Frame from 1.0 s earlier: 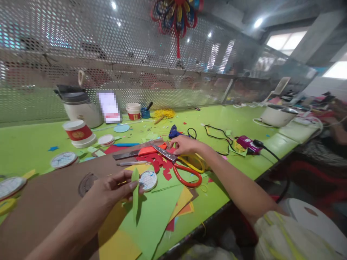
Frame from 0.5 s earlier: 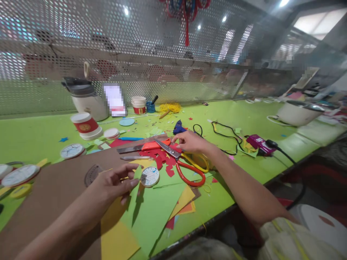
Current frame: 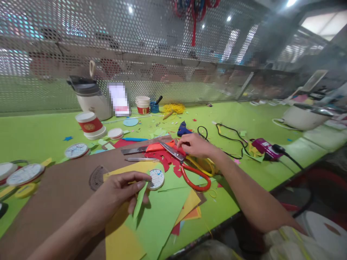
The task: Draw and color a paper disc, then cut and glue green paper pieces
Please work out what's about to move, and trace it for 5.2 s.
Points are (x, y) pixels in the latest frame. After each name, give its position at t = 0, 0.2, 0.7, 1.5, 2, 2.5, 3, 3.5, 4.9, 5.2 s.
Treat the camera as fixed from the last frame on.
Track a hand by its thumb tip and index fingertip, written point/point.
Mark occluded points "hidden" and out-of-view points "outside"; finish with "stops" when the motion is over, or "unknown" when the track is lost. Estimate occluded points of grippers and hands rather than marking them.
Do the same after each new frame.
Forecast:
scissors with red and yellow handles: (184, 160) (184, 160) (184, 160) (184, 160) (184, 160) (184, 160) (181, 165) (191, 156) (213, 156) (212, 155)
red paper scrap with star cutout: (176, 148) (177, 150) (176, 148) (174, 155) (168, 152) (172, 149) (177, 147) stops
left hand: (148, 181)/(151, 182) (149, 180)/(150, 182) (150, 184)/(151, 185) (151, 183)/(153, 183) (151, 183)/(153, 187) (152, 183)/(153, 187) (150, 181)/(152, 185) (146, 152)/(148, 156) (170, 168)/(171, 170) (169, 169)/(171, 171)
right hand: (184, 146)/(177, 151) (183, 147)/(177, 149) (183, 143)/(177, 145) (181, 152)/(174, 151) (177, 149)/(171, 151) (181, 138)/(178, 138) (197, 176)/(184, 164) (198, 165)/(186, 152) (216, 165)/(212, 164) (216, 164)/(213, 162)

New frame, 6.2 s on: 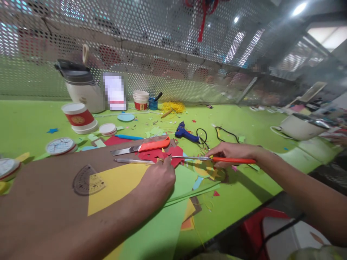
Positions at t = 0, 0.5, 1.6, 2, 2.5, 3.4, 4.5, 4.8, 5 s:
scissors with red and yellow handles: (209, 159) (216, 175) (215, 182) (211, 214) (194, 205) (192, 196) (182, 148) (171, 154) (163, 159)
small red paper piece: hidden (171, 163) (161, 162) (161, 163) (163, 160) (160, 160) (159, 171) (149, 176) (151, 182)
left hand: (163, 173)/(167, 175) (171, 165)/(167, 169) (165, 155)/(155, 158) (165, 155)/(164, 155) (166, 162)/(161, 168) (162, 163)/(160, 169) (159, 175)/(156, 186) (135, 160)/(141, 182) (150, 184)/(147, 185)
right hand: (218, 168)/(205, 163) (227, 184)/(212, 176) (221, 191)/(209, 180) (214, 210)/(216, 236) (195, 190)/(188, 225) (194, 189)/(188, 212) (166, 172)/(169, 151) (158, 185)/(154, 156) (156, 190)/(145, 161)

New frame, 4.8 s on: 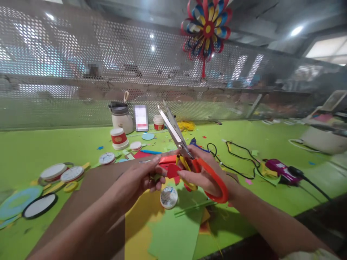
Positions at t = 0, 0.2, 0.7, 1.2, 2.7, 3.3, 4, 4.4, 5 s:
scissors with red and yellow handles: (187, 155) (182, 159) (174, 177) (172, 184) (192, 164) (186, 162) (174, 187) (175, 186) (184, 168)
small red paper piece: (173, 172) (174, 177) (150, 159) (150, 163) (171, 175) (161, 168) (145, 162) (147, 163) (170, 190)
left hand: (166, 159)/(168, 176) (174, 175)/(171, 180) (150, 158)/(148, 165) (151, 160)/(150, 167) (166, 175)/(167, 189) (161, 169)/(160, 173) (145, 160)/(147, 165) (147, 162)/(148, 166) (171, 188)/(170, 195)
right hand: (180, 177)/(176, 158) (178, 180)/(170, 162) (169, 185)/(167, 180) (168, 197)/(165, 190) (176, 178)/(178, 164) (175, 176)/(176, 166) (164, 203)/(170, 198) (166, 203)/(171, 199) (175, 184)/(172, 170)

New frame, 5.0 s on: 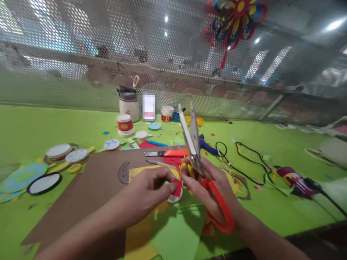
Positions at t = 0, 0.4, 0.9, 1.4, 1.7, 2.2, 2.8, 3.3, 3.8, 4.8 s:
scissors with red and yellow handles: (196, 166) (202, 162) (200, 162) (199, 163) (193, 177) (187, 186) (185, 186) (194, 167) (194, 170) (216, 204)
small red paper piece: (177, 188) (182, 178) (181, 173) (177, 172) (158, 158) (158, 159) (158, 159) (164, 162) (162, 159) (177, 169)
left hand: (179, 186)/(177, 192) (186, 185)/(181, 189) (179, 175)/(179, 179) (179, 171)/(179, 177) (160, 156)/(158, 164) (159, 156)/(158, 163) (160, 157)/(158, 165) (166, 161)/(166, 168) (165, 159)/(163, 165) (180, 171)/(178, 176)
right hand: (184, 182)/(182, 166) (188, 175)/(188, 160) (186, 176)/(186, 162) (185, 177)/(184, 165) (184, 192)/(187, 187) (178, 203)/(183, 198) (177, 200)/(181, 200) (185, 179)/(186, 175) (193, 180)/(192, 165) (183, 165)/(183, 168)

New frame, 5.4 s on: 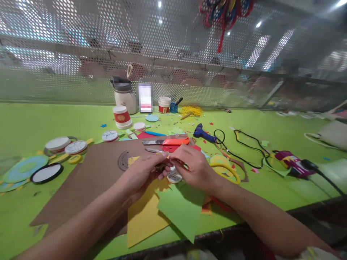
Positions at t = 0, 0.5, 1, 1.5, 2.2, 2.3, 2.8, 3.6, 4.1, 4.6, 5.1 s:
green leaf-shaped paper piece: hidden hidden hidden (164, 155) (164, 156) (162, 158) (164, 158) (157, 145) (163, 147) (170, 152) (169, 154)
small red paper piece: (170, 159) (169, 164) (171, 161) (174, 151) (167, 162) (166, 161) (165, 167) (158, 153) (163, 156) (170, 163) (170, 165)
left hand: (170, 155)/(171, 167) (170, 162)/(168, 175) (162, 159)/(168, 160) (168, 159)/(163, 147) (166, 159)/(166, 160) (165, 159)/(165, 159) (167, 159)/(163, 161) (156, 150)/(153, 147) (165, 154)/(160, 149) (171, 161)/(167, 159) (171, 161)/(167, 163)
right hand: (172, 161)/(169, 163) (172, 160)/(174, 162) (173, 158)/(177, 160) (177, 150)/(179, 152) (169, 159)/(173, 162) (169, 160)/(173, 162) (166, 165)/(170, 166) (204, 141)/(206, 142) (173, 164)/(173, 163) (165, 156)/(171, 158) (166, 156)/(170, 159)

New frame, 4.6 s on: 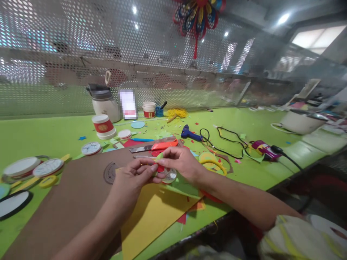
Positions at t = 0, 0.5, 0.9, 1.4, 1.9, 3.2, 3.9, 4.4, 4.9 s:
green leaf-shaped paper piece: (159, 157) (159, 159) (163, 156) (162, 162) (160, 163) (158, 159) (148, 153) (146, 152) (146, 149)
left hand: (162, 165)/(157, 165) (162, 166)/(158, 168) (160, 167)/(157, 170) (163, 166)/(161, 170) (162, 166)/(159, 169) (160, 167)/(159, 173) (153, 160)/(149, 164) (150, 160)/(146, 162) (149, 158)/(147, 161)
right hand: (154, 162)/(161, 163) (156, 162)/(161, 164) (162, 154)/(166, 157) (161, 159)/(165, 162) (161, 161)/(165, 163) (159, 166)/(162, 168) (171, 159)/(171, 162) (201, 228)/(185, 207) (180, 212)/(173, 214)

